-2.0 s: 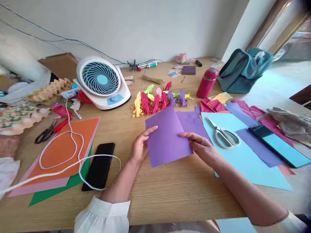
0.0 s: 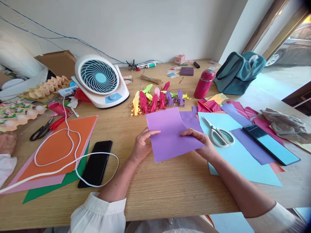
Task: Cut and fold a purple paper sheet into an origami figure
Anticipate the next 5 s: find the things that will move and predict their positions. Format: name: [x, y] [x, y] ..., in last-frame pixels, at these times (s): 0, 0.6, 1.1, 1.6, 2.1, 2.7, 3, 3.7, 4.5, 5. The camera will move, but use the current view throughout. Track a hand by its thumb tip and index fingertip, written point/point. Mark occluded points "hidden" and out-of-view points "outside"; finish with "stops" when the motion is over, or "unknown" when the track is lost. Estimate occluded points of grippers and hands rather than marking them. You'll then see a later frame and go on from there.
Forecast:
purple paper sheet: [171, 135] [157, 125] [149, 124] [152, 127] [152, 128] [154, 131] [155, 131] [153, 139] stops
left hand: [159, 139]/[161, 133] [144, 130]/[142, 133] [142, 131]/[144, 132] [147, 133]/[149, 134] [147, 135]/[148, 135] [151, 141]/[154, 139] [153, 145]/[156, 144] [164, 156]/[168, 148] [168, 155]/[172, 151] [164, 151]/[169, 153]
right hand: [183, 141]/[181, 136] [171, 153]/[165, 142] [173, 148]/[168, 138] [176, 140]/[174, 141] [171, 145]/[165, 137] [175, 142]/[169, 135] [176, 141]/[173, 131] [177, 147]/[167, 144] [176, 150]/[167, 148] [176, 148]/[169, 139]

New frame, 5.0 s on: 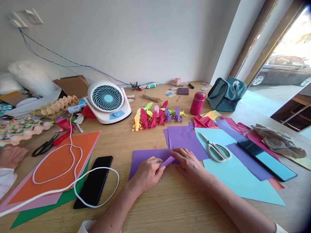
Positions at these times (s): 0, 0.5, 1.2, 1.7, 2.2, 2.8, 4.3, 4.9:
purple paper sheet: [154, 155] [156, 155] [156, 158] [158, 165] [158, 167] [156, 165] [153, 169] [149, 172]
left hand: [164, 166]/[168, 168] [160, 161]/[154, 172] [160, 169]/[151, 173] [162, 166]/[152, 171] [164, 162]/[162, 161] [161, 161]/[160, 163] [160, 165]/[158, 167] [160, 162]/[158, 163]
right hand: [176, 163]/[169, 154] [178, 159]/[173, 151] [174, 167]/[171, 167] [171, 166]/[178, 170] [172, 163]/[175, 168] [172, 168]/[171, 164] [171, 169]/[171, 169] [175, 164]/[172, 163]

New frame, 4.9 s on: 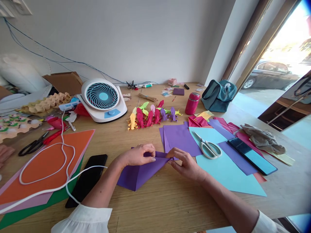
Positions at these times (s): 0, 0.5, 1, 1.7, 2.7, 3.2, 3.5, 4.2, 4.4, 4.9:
purple paper sheet: [144, 170] [149, 166] [155, 171] [155, 180] [154, 170] [156, 168] [159, 167] [160, 167] stops
left hand: [155, 160]/[153, 161] [158, 151]/[155, 153] [161, 152]/[161, 155] [161, 160]/[158, 164] [161, 156]/[156, 159] [160, 153]/[159, 156] [160, 153]/[161, 157] stops
right hand: [169, 161]/[166, 161] [173, 152]/[170, 148] [174, 151]/[173, 152] [176, 154]/[171, 144] [176, 153]/[178, 154] [179, 150]/[178, 142] [180, 149]/[178, 149] [182, 146]/[181, 149] stops

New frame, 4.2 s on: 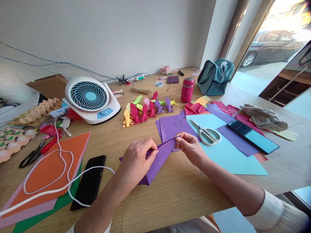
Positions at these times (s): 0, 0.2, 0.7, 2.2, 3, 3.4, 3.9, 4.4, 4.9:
purple paper sheet: [155, 162] [156, 161] [157, 161] [154, 158] [152, 156] [149, 166] [154, 176] [156, 176] [146, 170]
left hand: [154, 150]/[155, 153] [153, 150]/[154, 153] [154, 150]/[155, 153] [151, 147]/[150, 146] [147, 147]/[149, 149] [145, 155]/[148, 159] [154, 162]/[156, 163] [159, 165]/[160, 169] [171, 189]/[171, 167]
right hand: [176, 138]/[176, 141] [177, 139]/[177, 142] [177, 137]/[177, 142] [179, 136]/[179, 143] [176, 140]/[177, 144] [172, 151]/[176, 156] [181, 164]/[183, 168] [181, 164]/[179, 168] [190, 177]/[183, 171]

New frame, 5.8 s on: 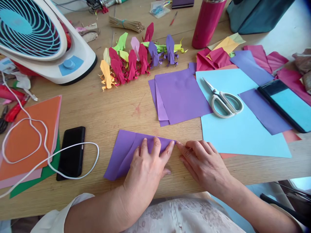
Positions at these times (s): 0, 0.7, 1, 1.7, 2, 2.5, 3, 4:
left hand: [164, 168]/[172, 143] [171, 169]/[173, 142] [173, 170]/[172, 142] stops
right hand: [185, 156]/[179, 147] [185, 155]/[178, 146] [184, 155]/[179, 146] [184, 156]/[180, 152] [182, 161]/[172, 147] stops

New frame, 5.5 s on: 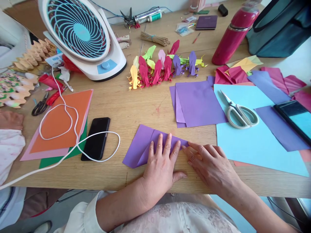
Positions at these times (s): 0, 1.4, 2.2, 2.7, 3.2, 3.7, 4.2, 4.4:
purple paper sheet: [149, 142] [149, 141] [151, 138] [161, 148] [160, 149] stops
left hand: [186, 174]/[180, 141] [183, 171]/[173, 141] [177, 171]/[167, 143] [156, 144]/[162, 144] [159, 144]/[161, 145] stops
right hand: [192, 160]/[183, 148] [182, 166]/[177, 154] [176, 170]/[170, 154] [173, 172]/[169, 157] [169, 175]/[166, 158] [166, 177]/[162, 160] [162, 179]/[157, 163] [162, 178]/[158, 160]

